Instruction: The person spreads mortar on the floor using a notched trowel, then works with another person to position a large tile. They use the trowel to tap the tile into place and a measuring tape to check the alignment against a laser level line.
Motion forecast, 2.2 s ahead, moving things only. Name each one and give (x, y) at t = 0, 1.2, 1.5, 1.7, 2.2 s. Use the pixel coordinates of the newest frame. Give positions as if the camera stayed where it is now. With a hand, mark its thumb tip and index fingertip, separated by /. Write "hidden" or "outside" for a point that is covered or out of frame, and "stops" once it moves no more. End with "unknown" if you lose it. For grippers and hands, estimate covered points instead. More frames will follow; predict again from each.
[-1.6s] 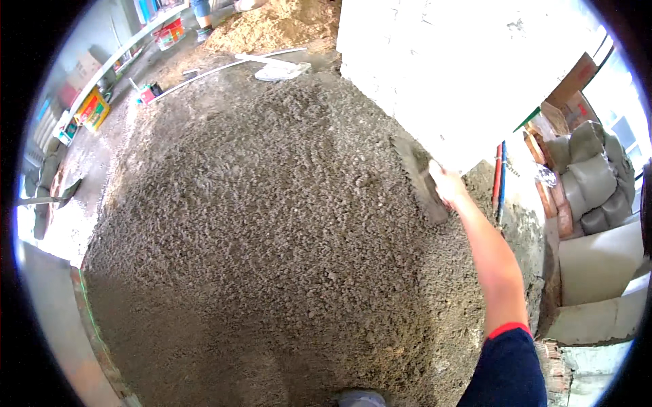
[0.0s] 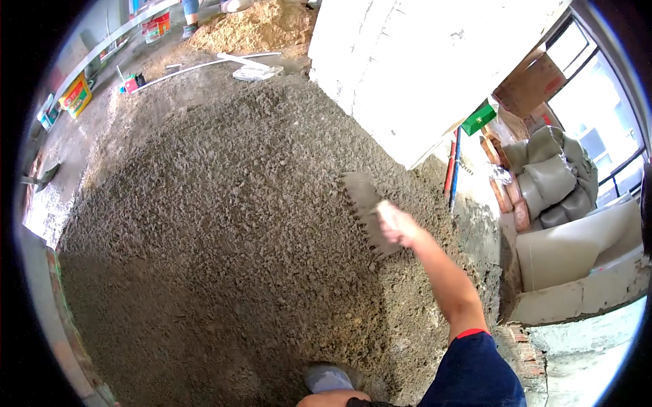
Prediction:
notched trowel: (371, 213) (257, 190) (221, 239) (176, 373) hidden
right hand: (387, 207)/(383, 220) (262, 209)/(272, 209) (230, 225)/(231, 239) (182, 362)/(195, 370) outside

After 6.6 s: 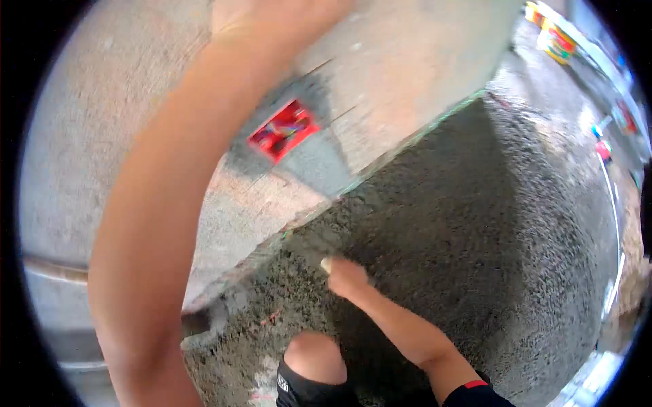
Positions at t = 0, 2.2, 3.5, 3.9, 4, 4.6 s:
notched trowel: (320, 256) (596, 328) (589, 361) (567, 377) (559, 385) (558, 364)
right hand: (329, 278)/(332, 270) (591, 317)/(589, 320) (585, 355)/(583, 359) (570, 369)/(567, 372) (565, 375)/(561, 378) (562, 366)/(554, 365)

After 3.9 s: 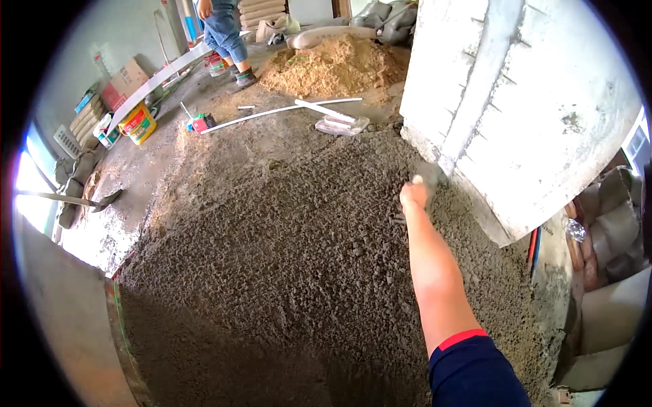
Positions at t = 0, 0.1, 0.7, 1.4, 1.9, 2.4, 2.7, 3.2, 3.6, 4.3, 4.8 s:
notched trowel: (423, 183) (432, 196) (372, 234) (317, 340) (542, 362) (510, 390) hidden hidden hidden hidden hidden
right hand: (408, 183)/(416, 186) (415, 191)/(422, 195) (376, 224)/(371, 241) (334, 372)/(344, 364) (528, 364)/(533, 365) (494, 395)/(500, 394) (486, 382)/(473, 382) outside outside unknown

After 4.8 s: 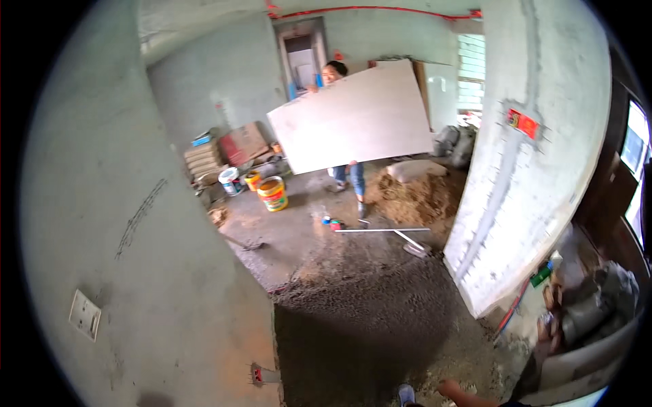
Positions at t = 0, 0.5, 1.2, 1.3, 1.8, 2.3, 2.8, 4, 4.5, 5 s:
large white tile: (351, 118) (351, 118) (351, 118) (351, 118) (322, 178) (341, 189) (352, 209) (374, 219) (394, 230) (363, 281)
left hand: outside outside (316, 373)/(310, 372) (294, 341)/(285, 340) (252, 214)/(263, 222) (265, 276)/(272, 271) (283, 319)/(285, 315) (323, 357)/(322, 356) (336, 369)/(334, 371) (337, 381)/(333, 381)
right hand: (434, 387)/(439, 384) (437, 390)/(437, 393) (436, 366)/(440, 362) (431, 360)/(434, 358) (404, 259)/(405, 255) (375, 163)/(376, 169) (379, 141)/(380, 144) (418, 192)/(420, 191) (441, 226)/(437, 227) (451, 259)/(444, 262)

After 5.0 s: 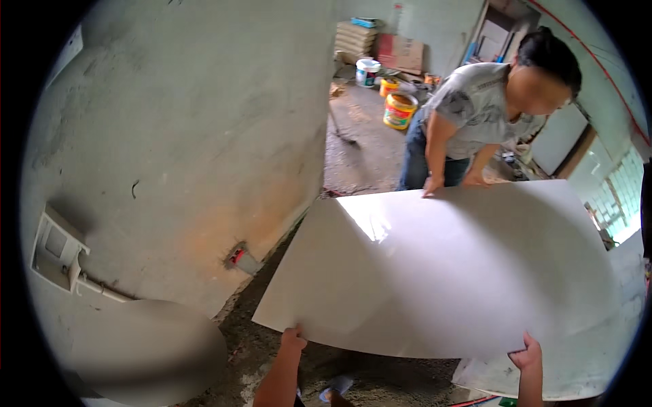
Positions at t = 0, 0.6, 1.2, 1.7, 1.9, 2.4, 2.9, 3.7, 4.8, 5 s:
large white tile: (438, 267) (404, 287) (388, 294) (376, 294) (376, 296) (374, 293) (374, 293) (382, 300) (406, 311) (407, 310)
left hand: (303, 327)/(299, 321) (281, 318)/(280, 319) (278, 294)/(279, 296) (281, 289)/(281, 287) (278, 288)/(279, 287) (279, 289)/(278, 290) (280, 296)/(277, 295) (276, 305)/(275, 297) (267, 302)/(271, 290) (271, 298)/(270, 292)
right hand: (525, 330)/(516, 326) (504, 376)/(497, 369) (455, 393)/(453, 388) (444, 391)/(441, 387) (437, 391)/(437, 387) (430, 396)/(429, 390) (426, 395)/(421, 391) (412, 382)/(412, 378) (402, 377)/(399, 375) (402, 376)/(400, 375)

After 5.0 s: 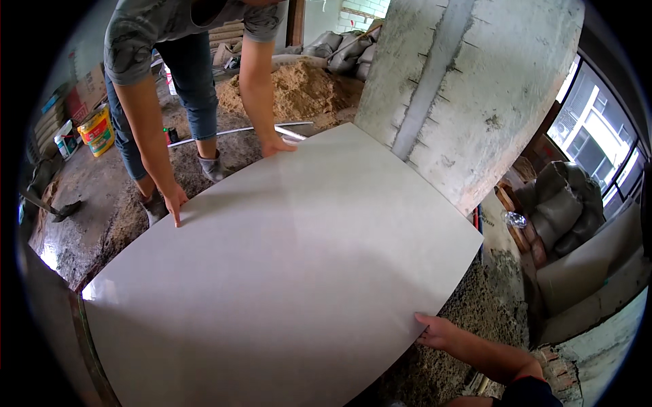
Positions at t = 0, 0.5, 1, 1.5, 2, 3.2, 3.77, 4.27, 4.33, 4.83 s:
large white tile: (280, 267) (286, 267) (287, 268) (266, 282) (208, 336) (284, 274) (298, 270) (293, 269) stops
right hand: (417, 314)/(410, 317) (413, 315)/(407, 317) (411, 316)/(407, 317) (426, 302)/(417, 303) (448, 284)/(447, 275) (434, 277)/(429, 276) (430, 279)/(431, 286) (425, 284)/(419, 289) (422, 288)/(415, 292) (409, 302)/(400, 305)

